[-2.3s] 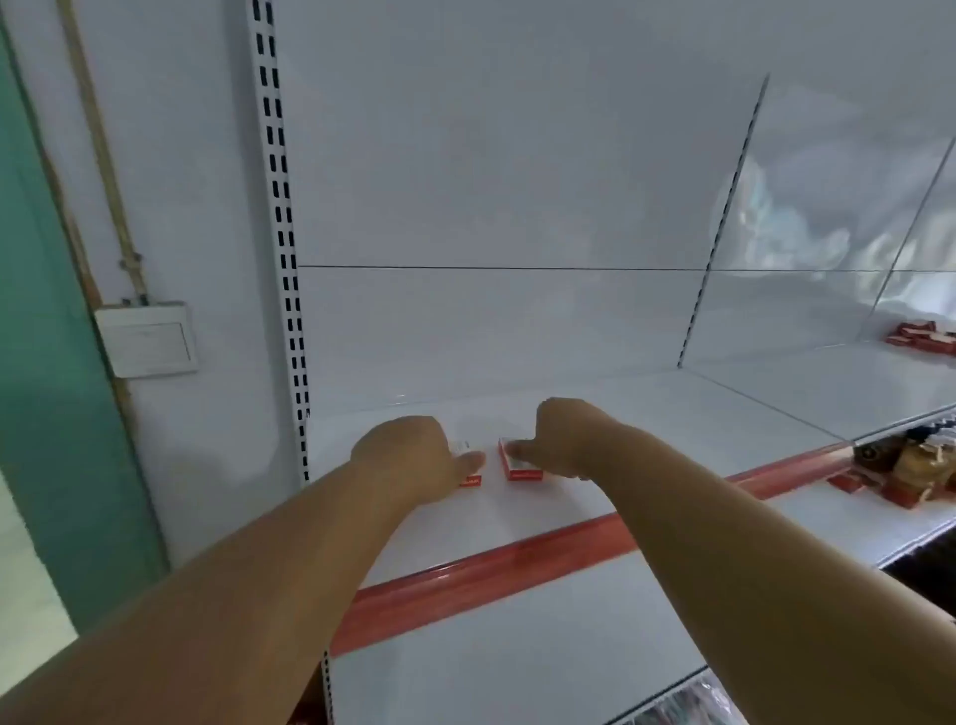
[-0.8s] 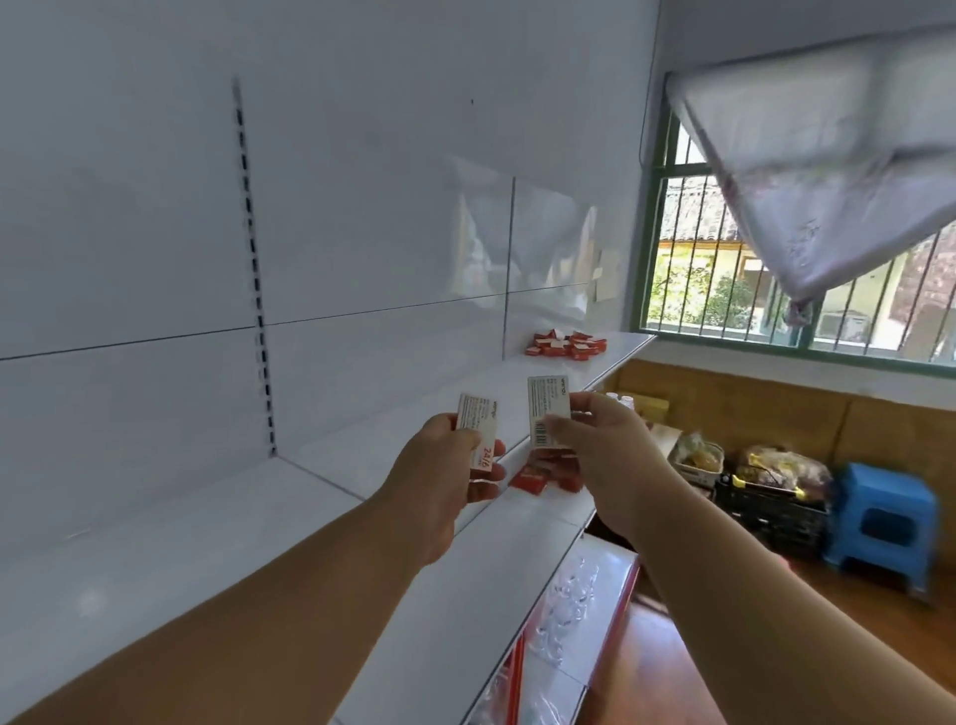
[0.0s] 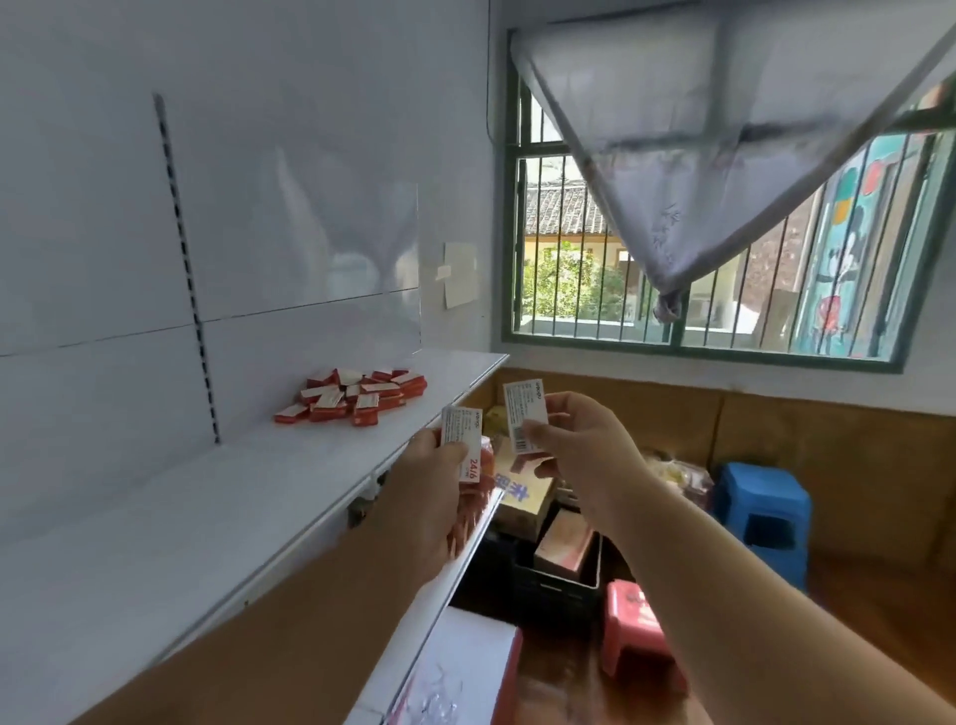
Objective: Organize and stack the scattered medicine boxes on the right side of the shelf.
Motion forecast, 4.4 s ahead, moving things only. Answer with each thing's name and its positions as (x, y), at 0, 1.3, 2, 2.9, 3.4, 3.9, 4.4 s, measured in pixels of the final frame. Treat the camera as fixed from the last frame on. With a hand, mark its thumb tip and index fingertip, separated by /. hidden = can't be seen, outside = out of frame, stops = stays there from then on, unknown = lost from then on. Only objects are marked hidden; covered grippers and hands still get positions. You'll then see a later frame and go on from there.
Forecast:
small red and white box: (462, 442) (400, 341) (376, 357) hidden hidden (374, 365) (374, 365)
small red and white box: (526, 416) (426, 335) (390, 361) stops
small red and white box: hidden hidden hidden hidden (406, 343) (440, 332) (429, 348)
left hand: (457, 438)/(464, 426) (416, 332)/(410, 330) (392, 344)/(385, 353) (417, 374)/(405, 364) (413, 334)/(407, 326) (457, 342)/(440, 322) (446, 350)/(429, 346)
right hand: (524, 422)/(524, 411) (432, 337)/(426, 336) (400, 352)/(402, 358) (406, 363)/(399, 358) (436, 335)/(431, 331) (454, 324)/(445, 318) (447, 346)/(432, 341)

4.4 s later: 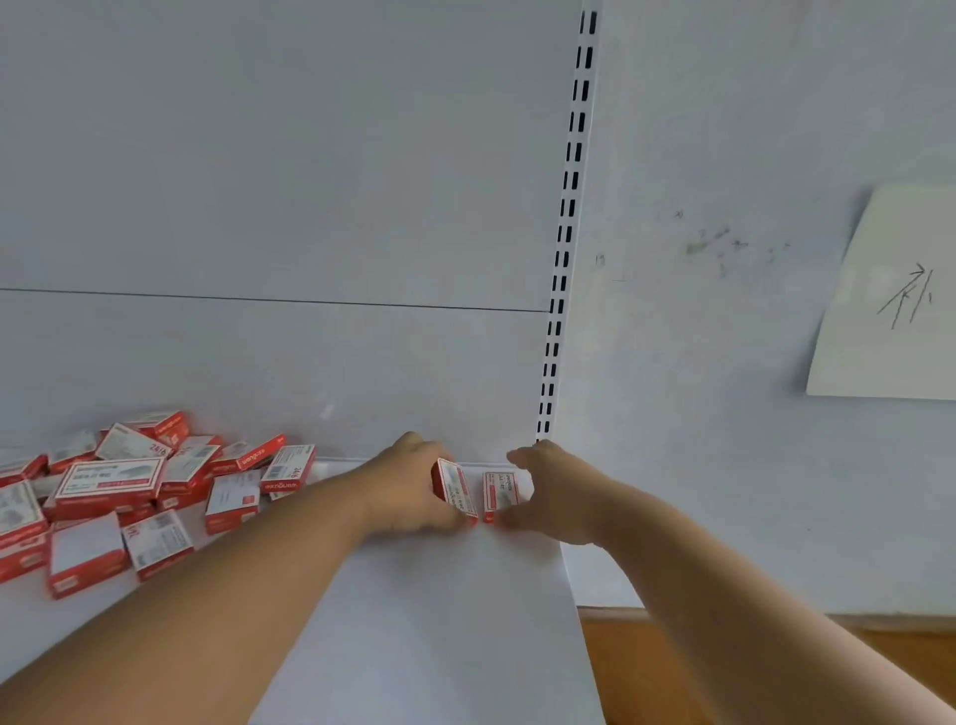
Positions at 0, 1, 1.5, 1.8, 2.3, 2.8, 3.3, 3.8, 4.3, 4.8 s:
small red and white box: hidden hidden hidden hidden (157, 435) (375, 487) (458, 519) stops
small red and white box: hidden hidden hidden hidden (189, 470) (399, 477) (500, 525) stops
left hand: (470, 524)/(458, 482) (403, 510)/(412, 451) (112, 508)/(150, 464) (85, 492)/(113, 433) (111, 448)/(123, 426) (340, 557)/(375, 460) (455, 560)/(460, 530) (401, 530)/(404, 477) outside/(32, 507) outside
right hand: (494, 516)/(513, 471) (474, 473)/(477, 436) (181, 488)/(194, 449) (123, 522)/(146, 511) (208, 472)/(204, 476) (389, 500)/(424, 433) (496, 514)/(505, 517) (424, 472)/(421, 444) (33, 517)/(53, 487) outside/(39, 484)

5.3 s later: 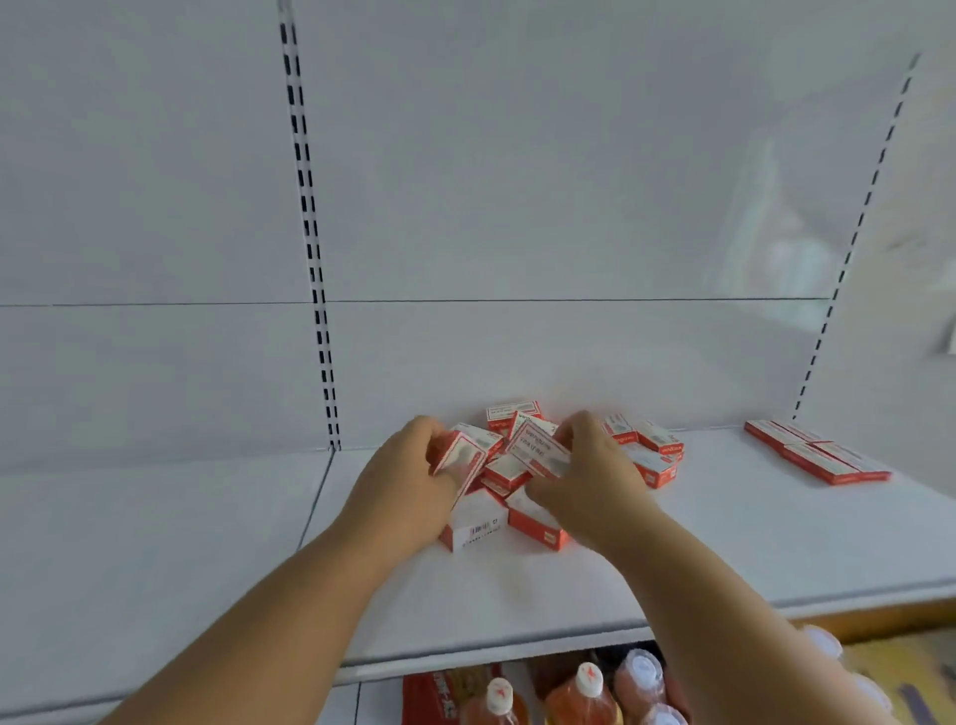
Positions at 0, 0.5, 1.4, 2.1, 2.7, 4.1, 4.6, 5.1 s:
small red and white box: (459, 462) (654, 481) (816, 412) (776, 426) stops
small red and white box: (538, 447) (752, 473) (860, 401) (810, 427) stops
small red and white box: hidden hidden hidden hidden hidden (406, 409) (569, 406) (873, 444)
small red and white box: hidden hidden hidden hidden hidden (463, 374) (619, 398) (932, 444)
left hand: (465, 449)/(462, 441) (653, 489)/(656, 455) (817, 418)/(811, 406) (779, 407)/(759, 394) (674, 462)/(665, 447) (412, 425)/(413, 409) (573, 418)/(558, 385) (869, 456)/(846, 424)
right hand: (529, 477)/(551, 444) (760, 486)/(726, 480) (877, 408)/(880, 415) (807, 400)/(809, 399) (678, 414)/(670, 401) (488, 395)/(458, 386) (630, 403)/(613, 407) (947, 451)/(934, 451)

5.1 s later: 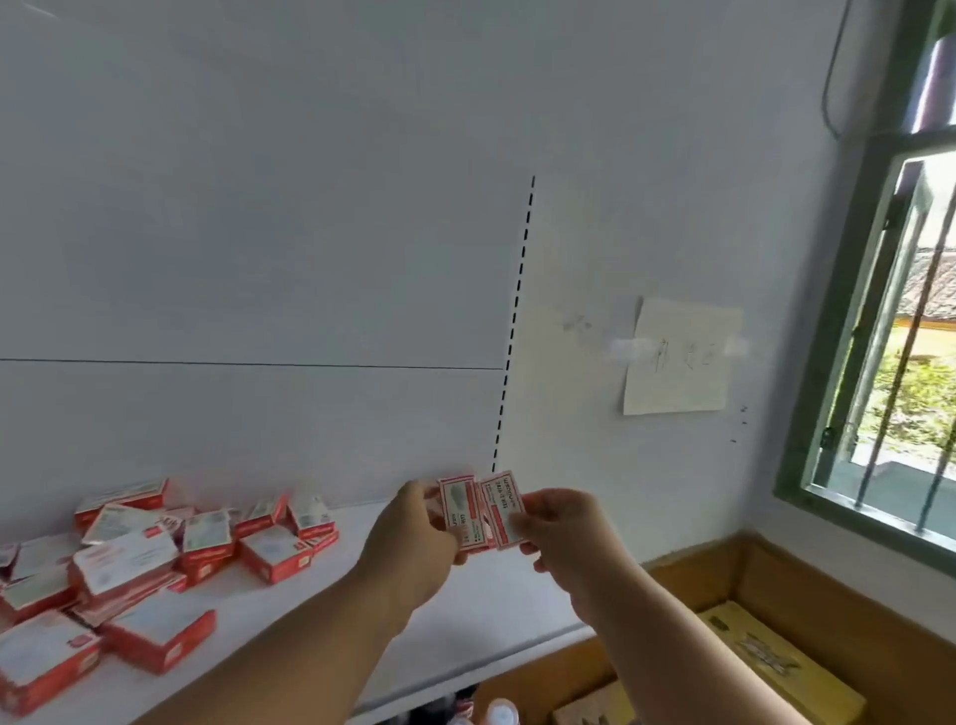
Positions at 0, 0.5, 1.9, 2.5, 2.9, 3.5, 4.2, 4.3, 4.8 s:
small red and white box: hidden hidden hidden hidden outside outside outside outside (109, 486)
small red and white box: hidden hidden hidden hidden hidden hidden outside outside (98, 461)
left hand: (463, 525)/(450, 493) (464, 522)/(465, 524) outside outside outside outside outside outside (133, 491)/(124, 431)
right hand: (518, 515)/(505, 516) (522, 517)/(523, 515) (32, 538)/(27, 533) (3, 604)/(27, 571) outside outside outside outside (208, 463)/(209, 431)

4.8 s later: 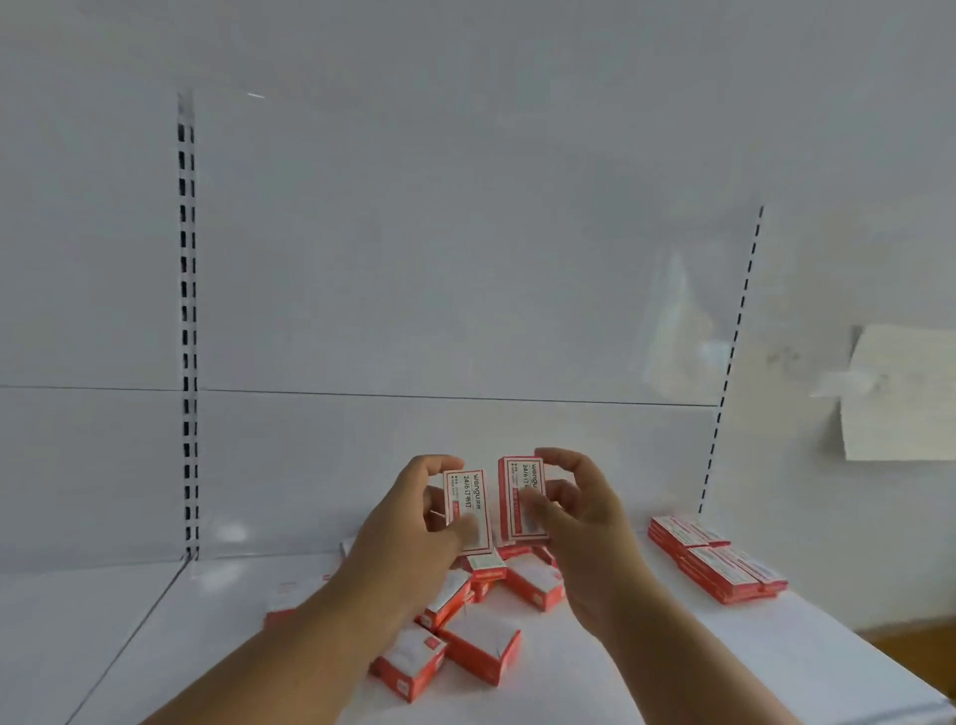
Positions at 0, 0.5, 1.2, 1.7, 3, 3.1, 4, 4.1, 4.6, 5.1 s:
small red and white box: (468, 511) (706, 535) (680, 523) stops
small red and white box: (521, 498) (761, 515) (708, 522) hidden (711, 522) stops
white box with red sides: hidden hidden hidden hidden (331, 559) (332, 540) (155, 536) (152, 553) (162, 583) (146, 580)
white box with red sides: hidden hidden hidden hidden (423, 563) (418, 535) (233, 560) (210, 581) (212, 579) (201, 573)
left hand: (474, 515)/(464, 463) (711, 534)/(689, 505) (686, 516)/(668, 522) (641, 506)/(625, 501) (340, 577)/(340, 549) (346, 556)/(343, 517) (142, 546)/(171, 508) (129, 560)/(170, 524) (160, 531)/(152, 538) (302, 533)/(307, 534)
right hand: (524, 495)/(524, 466) (751, 499)/(761, 494) (697, 498)/(707, 509) (665, 465)/(669, 466) (398, 586)/(410, 523) (389, 562)/(405, 493) (185, 576)/(231, 513) (169, 588)/(211, 537) (204, 564)/(211, 554) (319, 538)/(323, 522)

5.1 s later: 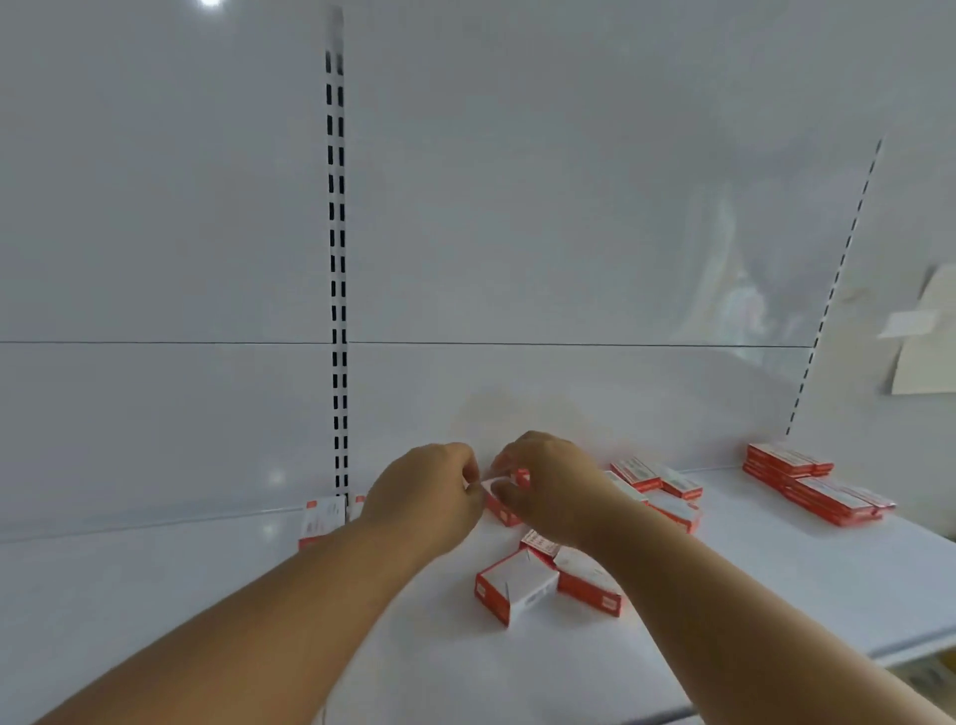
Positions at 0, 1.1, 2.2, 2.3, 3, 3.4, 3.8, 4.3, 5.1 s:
small red and white box: (635, 474) (635, 474) (635, 474) (635, 474) (635, 474) (635, 474) hidden hidden (610, 433)
small red and white box: (675, 481) (675, 481) (675, 481) (675, 481) (675, 481) (675, 481) (675, 481) (662, 452) (678, 447)
small red and white box: hidden (616, 420) (669, 440) (722, 456) (840, 485) stops
small red and white box: hidden hidden (729, 442) (782, 451) (867, 482) stops
left hand: (478, 476)/(478, 477) (605, 426)/(602, 419) (670, 436)/(667, 438) (722, 456)/(718, 455) (839, 483)/(834, 489) (837, 468)/(821, 464) (703, 483)/(702, 478) (661, 441)/(643, 409) (637, 434)/(629, 410)
right hand: (495, 480)/(487, 466) (649, 452)/(632, 439) (730, 442)/(727, 422) (780, 444)/(781, 433) (848, 465)/(866, 468) (840, 452)/(835, 449) (745, 457)/(733, 461) (678, 459)/(674, 438) (686, 447)/(691, 448)

